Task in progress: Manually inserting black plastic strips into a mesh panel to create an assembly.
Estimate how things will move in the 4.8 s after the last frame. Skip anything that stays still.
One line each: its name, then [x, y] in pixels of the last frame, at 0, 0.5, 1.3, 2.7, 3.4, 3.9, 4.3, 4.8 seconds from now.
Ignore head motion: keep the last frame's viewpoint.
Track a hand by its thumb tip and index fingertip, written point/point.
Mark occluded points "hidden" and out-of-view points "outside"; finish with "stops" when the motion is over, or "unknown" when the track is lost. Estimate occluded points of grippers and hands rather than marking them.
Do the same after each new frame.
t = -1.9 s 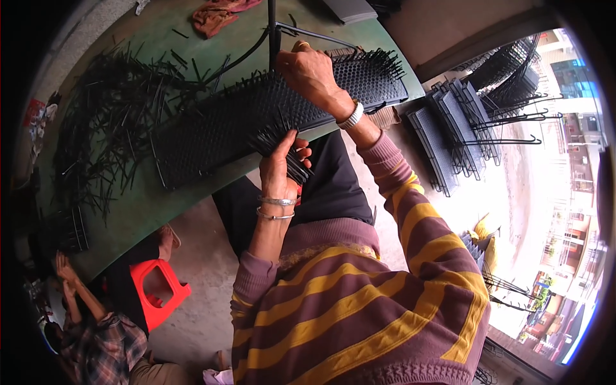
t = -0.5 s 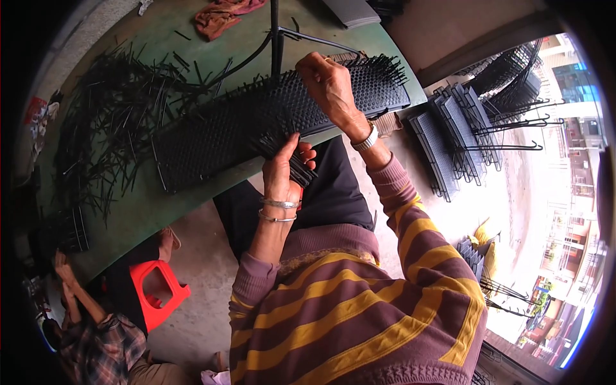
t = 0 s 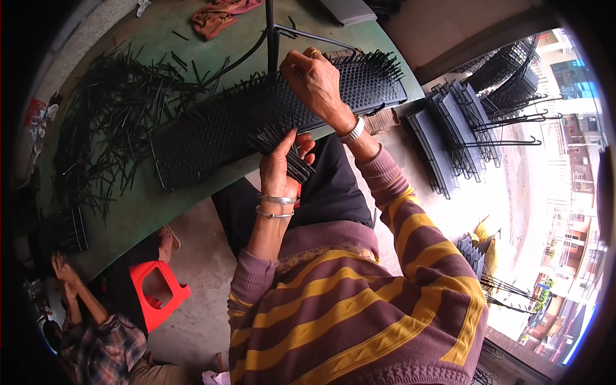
bundle of black plastic strips: [283, 154] [283, 153] [288, 155] [290, 155] [294, 155] stops
left hand: [291, 130]/[297, 131] [290, 130]/[296, 131] [293, 129]/[300, 130] [298, 129]/[305, 132] [303, 128]/[310, 128] [303, 128]/[311, 132] stops
right hand: [287, 69]/[289, 66] [290, 78]/[294, 70] [294, 66]/[294, 65] [307, 70]/[305, 65] [330, 66]/[328, 61] [324, 58]/[321, 55] [309, 60]/[306, 55] [311, 65]/[308, 60]

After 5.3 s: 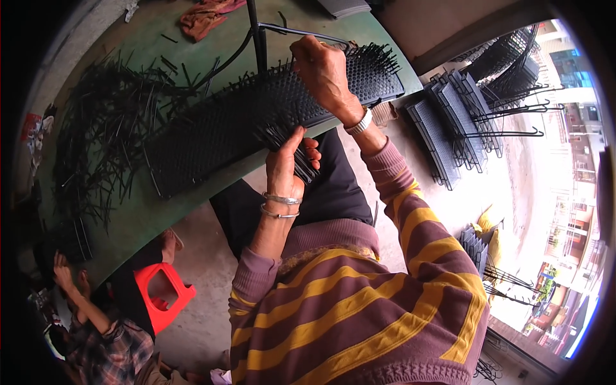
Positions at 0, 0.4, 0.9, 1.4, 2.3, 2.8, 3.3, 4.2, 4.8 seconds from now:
bundle of black plastic strips: [289, 153] [288, 153] [287, 153] [289, 151] [298, 151] [300, 151] [301, 150] [304, 155] [311, 144]
right hand: [298, 52]/[297, 49] [294, 60]/[294, 57] [302, 68]/[301, 59] [303, 104]/[302, 106] [315, 48]/[310, 48] [309, 50]/[304, 48] [307, 58]/[304, 55] [310, 87]/[309, 80] [334, 56]/[340, 51]

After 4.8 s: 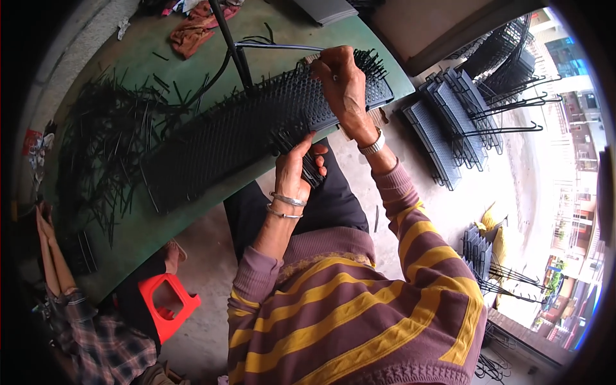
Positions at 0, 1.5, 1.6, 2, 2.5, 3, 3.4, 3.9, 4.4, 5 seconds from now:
bundle of black plastic strips: [299, 156] [298, 146] [298, 146] [298, 146] [310, 152] [311, 152] [313, 150] [310, 149] [306, 149] [306, 146]
left hand: [311, 131]/[316, 136] [312, 128]/[315, 126] [311, 127]/[314, 125] [307, 123]/[312, 122] [319, 129]/[323, 130] [319, 132]/[324, 133] [322, 129]/[327, 130] [318, 127]/[324, 133] [313, 126]/[318, 133] [317, 123]/[320, 124]
right hand: [317, 66]/[323, 60] [309, 96]/[309, 99] [308, 99]/[308, 102] [318, 91]/[314, 93] [315, 53]/[312, 51] [308, 62]/[305, 61] [306, 62]/[301, 59] [301, 62]/[298, 57] [301, 67]/[299, 63] [319, 102]/[315, 98]

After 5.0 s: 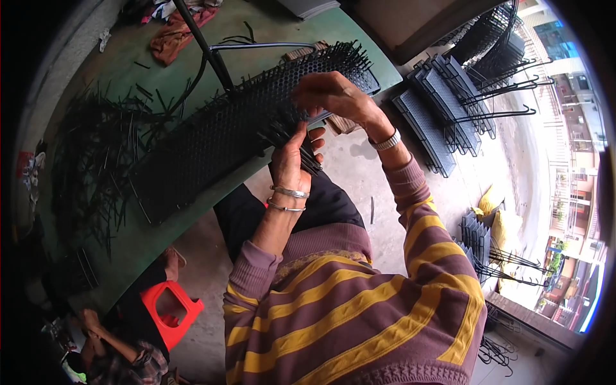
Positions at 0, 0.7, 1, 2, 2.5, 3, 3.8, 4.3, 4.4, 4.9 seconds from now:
right hand: [304, 100]/[299, 96] [294, 64]/[293, 59] [306, 90]/[303, 88] [315, 49]/[313, 46] [306, 66]/[304, 56] [328, 51]/[327, 50] [310, 54]/[311, 50] [304, 57]/[305, 53] [305, 58]/[307, 53] [339, 62]/[335, 62]

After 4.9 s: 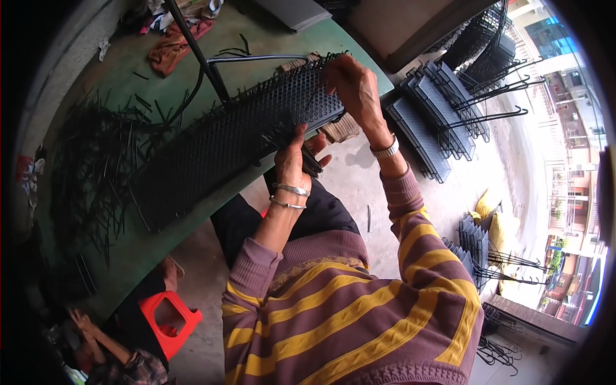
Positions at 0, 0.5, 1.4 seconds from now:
right hand: [329, 72]/[326, 72] [309, 62]/[306, 59] [297, 72]/[294, 66]

